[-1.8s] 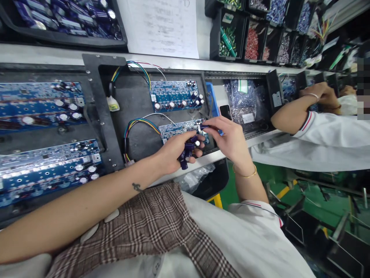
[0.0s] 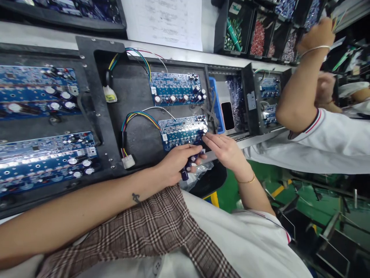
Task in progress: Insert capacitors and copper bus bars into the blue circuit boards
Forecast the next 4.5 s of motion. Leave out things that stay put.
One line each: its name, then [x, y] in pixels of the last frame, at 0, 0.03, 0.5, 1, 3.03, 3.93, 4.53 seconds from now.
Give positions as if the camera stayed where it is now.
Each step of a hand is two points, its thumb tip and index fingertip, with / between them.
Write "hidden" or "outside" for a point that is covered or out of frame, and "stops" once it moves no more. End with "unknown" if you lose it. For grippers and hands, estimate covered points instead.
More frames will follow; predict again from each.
left hand: [202, 148]/[201, 151] [202, 148]/[201, 150] [203, 145]/[207, 152] [197, 141]/[198, 149] [170, 116]/[174, 113] [185, 138]/[188, 137] [183, 136]/[181, 136]
right hand: [210, 145]/[201, 139] [210, 145]/[201, 139] [217, 137]/[210, 133] [211, 139]/[206, 135] [214, 142]/[210, 138] [213, 117]/[209, 119] [211, 119]/[206, 121]

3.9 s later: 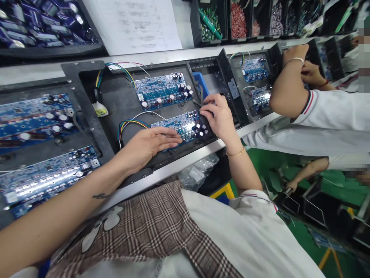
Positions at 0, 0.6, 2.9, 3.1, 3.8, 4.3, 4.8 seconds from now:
left hand: [174, 137]/[178, 135] [171, 135]/[170, 135] [107, 40]/[115, 47] [160, 66]/[159, 66] [163, 53]/[162, 59] [159, 55]/[161, 53] [160, 63]/[163, 61]
right hand: [202, 111]/[199, 114] [201, 113]/[197, 116] [180, 71]/[178, 76] [168, 64]/[159, 51] [184, 77]/[186, 78] stops

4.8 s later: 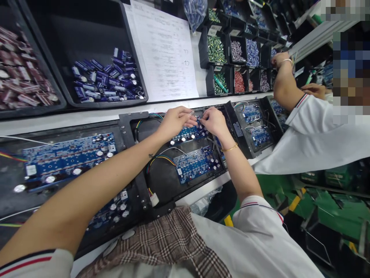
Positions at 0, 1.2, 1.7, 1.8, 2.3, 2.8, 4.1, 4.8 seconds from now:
bunch of copper bus bars: hidden hidden hidden hidden [168, 153] [177, 161] [129, 161] [128, 155]
right hand: [201, 120]/[203, 121] [218, 152]/[217, 152] [215, 152]/[215, 153] [215, 152]/[215, 153] [214, 151]/[212, 152] [200, 135]/[192, 134] [150, 163]/[147, 159] [154, 136]/[152, 141]

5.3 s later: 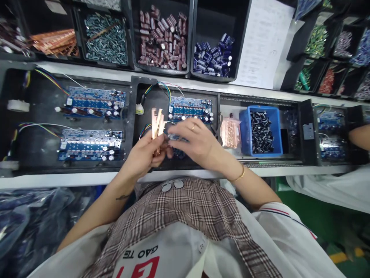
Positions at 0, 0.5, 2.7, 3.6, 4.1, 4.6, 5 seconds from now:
bunch of copper bus bars: [157, 127] [169, 134] [191, 130] [261, 138] [246, 110] [248, 111] [258, 114]
black tray with two blue boards: [331, 133] [331, 133] [332, 134] [258, 131] stops
copper bus bar: hidden hidden hidden [269, 144] [263, 111] [260, 111] [266, 111]
left hand: [165, 135]/[166, 139] [175, 145]/[176, 145] [191, 140]/[189, 144] [268, 135]/[262, 138] [249, 118]/[243, 123] [251, 118]/[242, 124] [264, 121]/[256, 126]
right hand: [179, 143]/[174, 143] [182, 166]/[177, 151] [297, 148]/[314, 142] [279, 145]/[273, 142] [272, 109]/[263, 112] [270, 109]/[262, 113] [279, 120]/[269, 119]

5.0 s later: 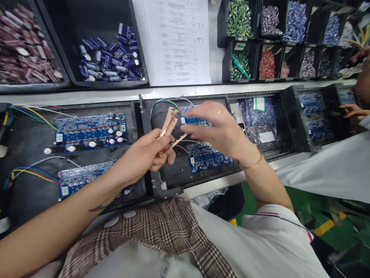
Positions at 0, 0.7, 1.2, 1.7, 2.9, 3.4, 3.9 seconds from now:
bunch of copper bus bars: [168, 129] [168, 127] [168, 132] [188, 135] [190, 156] [154, 146] outside
copper bus bar: [179, 140] [199, 123] [199, 123] [211, 127] [211, 127] hidden hidden
left hand: [175, 137]/[173, 144] [167, 137]/[167, 144] [169, 144]/[168, 150] [187, 152]/[186, 154] [182, 172]/[182, 173] [145, 161]/[151, 162] outside
right hand: [199, 130]/[187, 131] [211, 120]/[202, 124] [210, 120]/[202, 124] [206, 146]/[195, 141] [211, 164]/[201, 160] [205, 171]/[195, 170] [142, 201]/[124, 196]

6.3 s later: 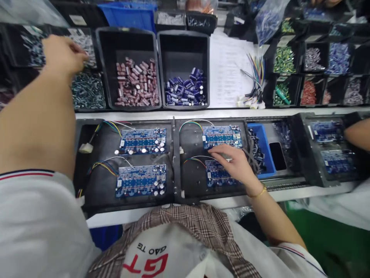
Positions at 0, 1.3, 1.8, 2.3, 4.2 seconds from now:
right hand: [215, 156]/[209, 155] [244, 130]/[241, 131] [243, 130]/[241, 130] [243, 129]/[240, 129] [252, 165]/[251, 162]

